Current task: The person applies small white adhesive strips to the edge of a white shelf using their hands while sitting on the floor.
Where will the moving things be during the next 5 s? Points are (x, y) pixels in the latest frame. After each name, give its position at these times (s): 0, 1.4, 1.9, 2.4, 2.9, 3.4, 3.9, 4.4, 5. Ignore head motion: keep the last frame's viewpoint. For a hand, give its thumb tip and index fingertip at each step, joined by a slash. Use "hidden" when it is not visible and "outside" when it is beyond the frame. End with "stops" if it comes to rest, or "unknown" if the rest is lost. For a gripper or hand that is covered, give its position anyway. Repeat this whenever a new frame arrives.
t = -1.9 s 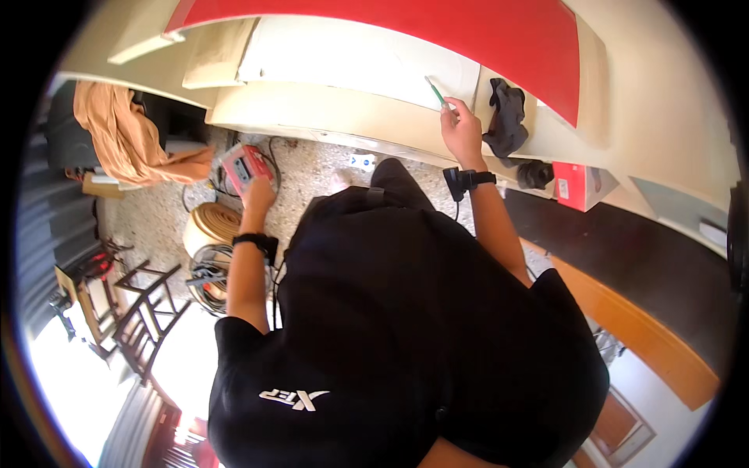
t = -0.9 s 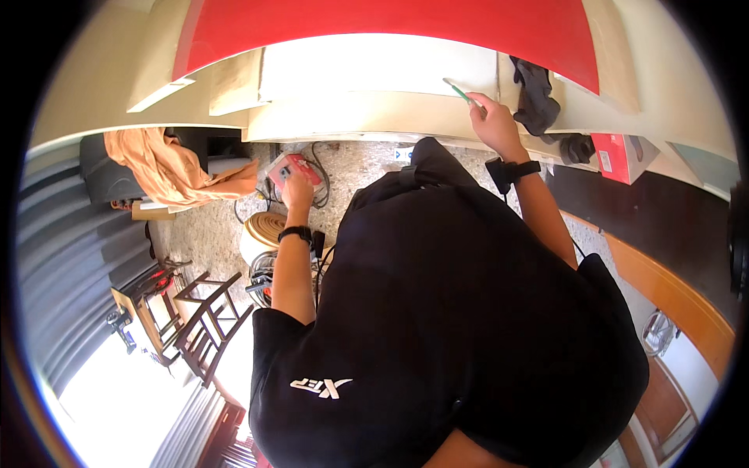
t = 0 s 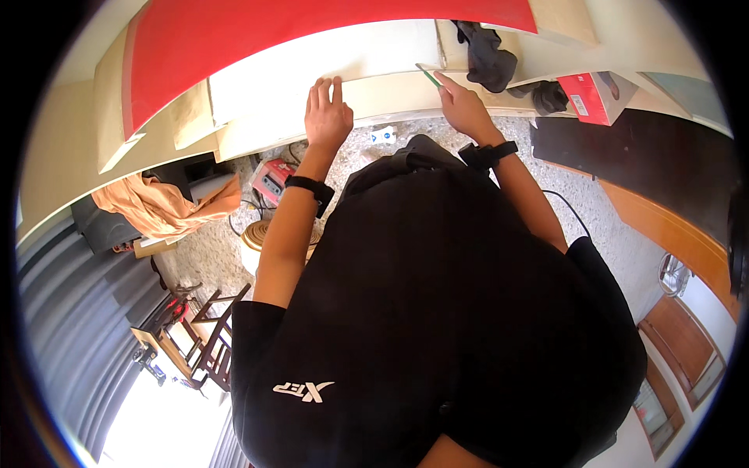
green screwdriver with clear handle: (442, 88) (407, 45) (384, 80) stops
left hand: (343, 103)/(338, 77) (326, 88)/(329, 84) (337, 89)/(338, 86) (337, 90)/(340, 77) (315, 73)/(315, 76) (319, 75)/(317, 78) (320, 78)/(316, 76) (315, 64)/(309, 71) (314, 59)/(309, 70)
right hand: (442, 89)/(436, 76) (404, 55)/(390, 43) (377, 90)/(370, 74) (379, 76)/(377, 74) (372, 66)/(371, 69) (368, 68)/(372, 65) (361, 61)/(366, 57) (349, 53)/(356, 55) (345, 55)/(350, 60)

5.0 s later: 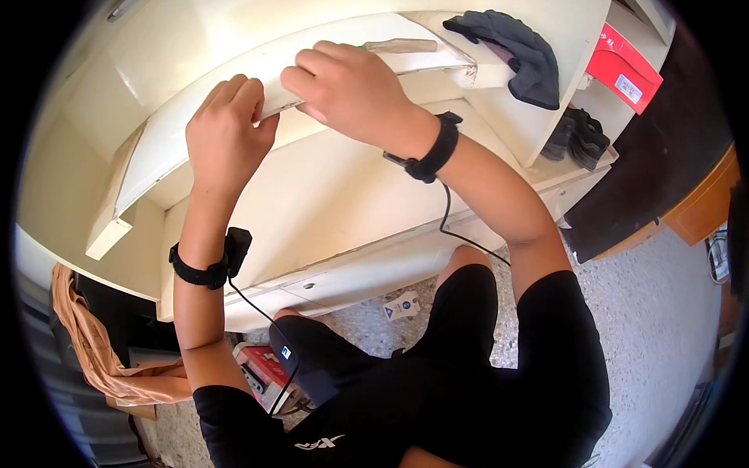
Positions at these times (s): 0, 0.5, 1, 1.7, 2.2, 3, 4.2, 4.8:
left hand: (260, 109)/(246, 113) (250, 105)/(246, 115) (262, 102)/(259, 107) (260, 110)/(260, 108) (266, 116)/(268, 107) (271, 113)/(269, 105) (458, 91)/(465, 81) (466, 92)/(469, 86)
right hand: (306, 90)/(313, 90) (307, 89)/(310, 91) (335, 188)/(362, 184) (476, 101)/(461, 94) (467, 87)/(461, 95) (470, 87)/(469, 94) (475, 82)/(475, 99) (463, 100)/(471, 77)

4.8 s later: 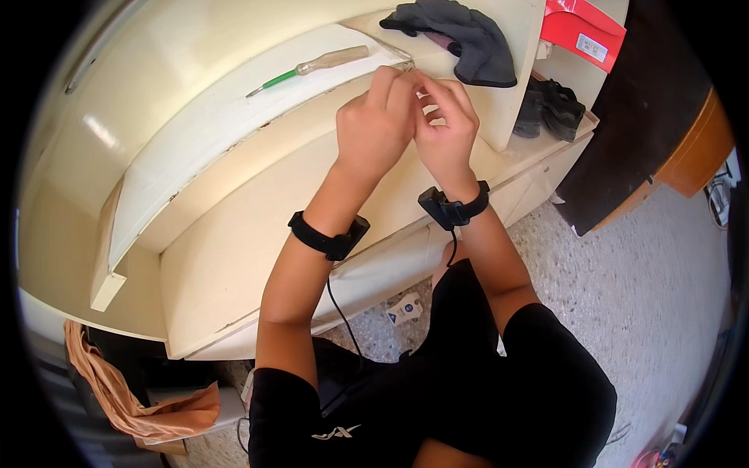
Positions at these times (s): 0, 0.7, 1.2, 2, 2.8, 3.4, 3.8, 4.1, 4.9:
left hand: (414, 87)/(414, 81) (387, 178)/(379, 183) (385, 219)/(380, 230) (380, 218)/(372, 227) (406, 102)/(405, 95) (408, 94)/(407, 84) (406, 91)/(406, 78) (401, 93)/(404, 77) (416, 95)/(412, 93)
right hand: (413, 96)/(415, 71) (417, 83)/(418, 71) (419, 86)/(418, 79) (427, 78)/(425, 77) stops

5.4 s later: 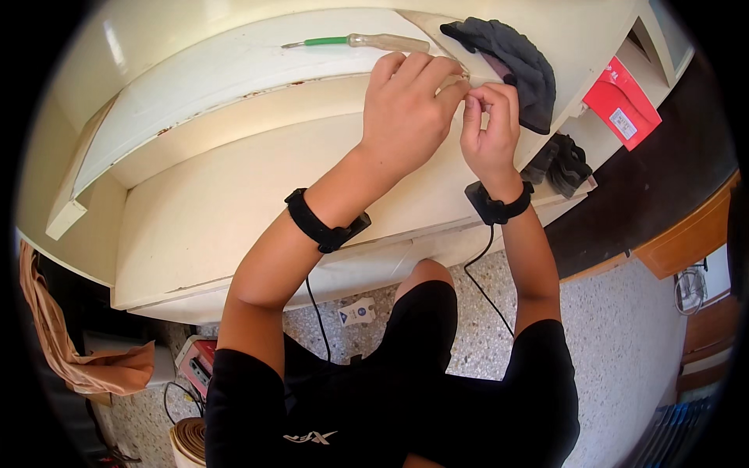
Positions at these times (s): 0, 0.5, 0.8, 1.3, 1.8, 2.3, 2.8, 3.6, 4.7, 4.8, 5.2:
left hand: (451, 94)/(463, 87) (450, 94)/(458, 90) (450, 95)/(464, 87) (441, 93)/(457, 88) (450, 94)/(458, 77) (450, 90)/(458, 76) (451, 90)/(458, 85) (450, 93)/(461, 82) (373, 184)/(375, 177) (353, 207)/(355, 201) (325, 230)/(324, 225)
right hand: (468, 96)/(472, 88) (460, 100)/(474, 76) (457, 99)/(466, 77) (458, 96)/(460, 76) (460, 91)/(463, 84) (461, 91)/(465, 82) (466, 88)/(469, 81) (472, 91)/(475, 83) (454, 94)/(465, 69) (454, 90)/(464, 70) (462, 83)/(469, 73)

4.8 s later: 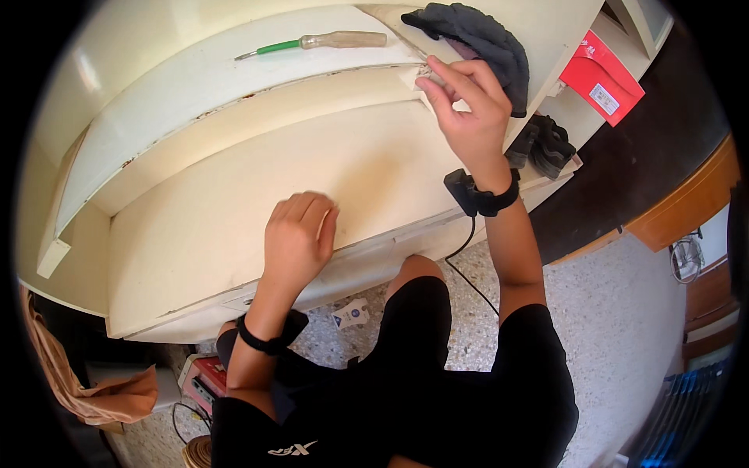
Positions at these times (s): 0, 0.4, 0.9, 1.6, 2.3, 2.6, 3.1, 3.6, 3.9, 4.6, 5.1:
left hand: (330, 213)/(331, 207) (306, 239)/(303, 234) (302, 239)/(304, 225) (425, 83)/(418, 73) (423, 80)/(412, 80) (423, 75)/(414, 81) (388, 115)/(377, 132) (421, 77)/(414, 61) (415, 69)/(402, 65) (407, 82)/(401, 70) (400, 69)/(393, 64)
right hand: (421, 82)/(429, 60) (429, 73)/(435, 62) (425, 73)/(437, 66) (446, 70)/(433, 59) (434, 81)/(427, 60) (426, 82)/(424, 60) (414, 82)/(421, 58) (427, 68)/(427, 55) (452, 58)/(450, 42) (448, 80)/(454, 50) (444, 81)/(455, 51)

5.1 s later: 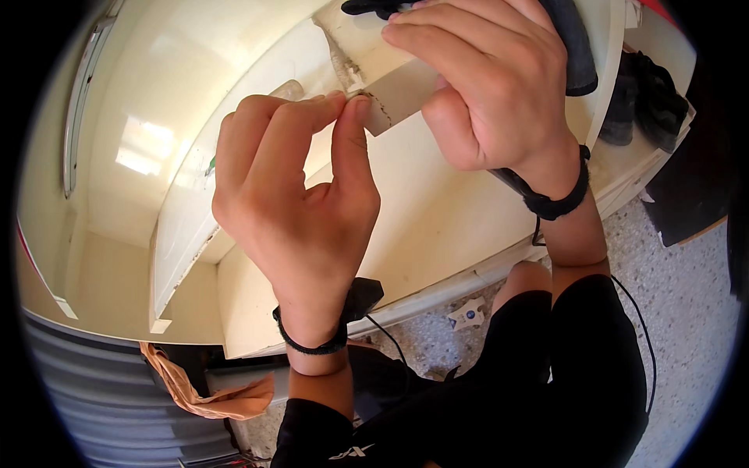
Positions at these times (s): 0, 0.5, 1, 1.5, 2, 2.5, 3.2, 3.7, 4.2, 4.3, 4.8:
left hand: (351, 100)/(331, 106) (360, 108)/(328, 106) (341, 101)/(337, 98) (375, 113)/(336, 97) (348, 102)/(334, 103) (361, 113)/(348, 91) (345, 108)/(355, 92) (345, 113)/(349, 99) (348, 105)/(345, 99) (347, 105)/(344, 98) (353, 101)/(341, 90)

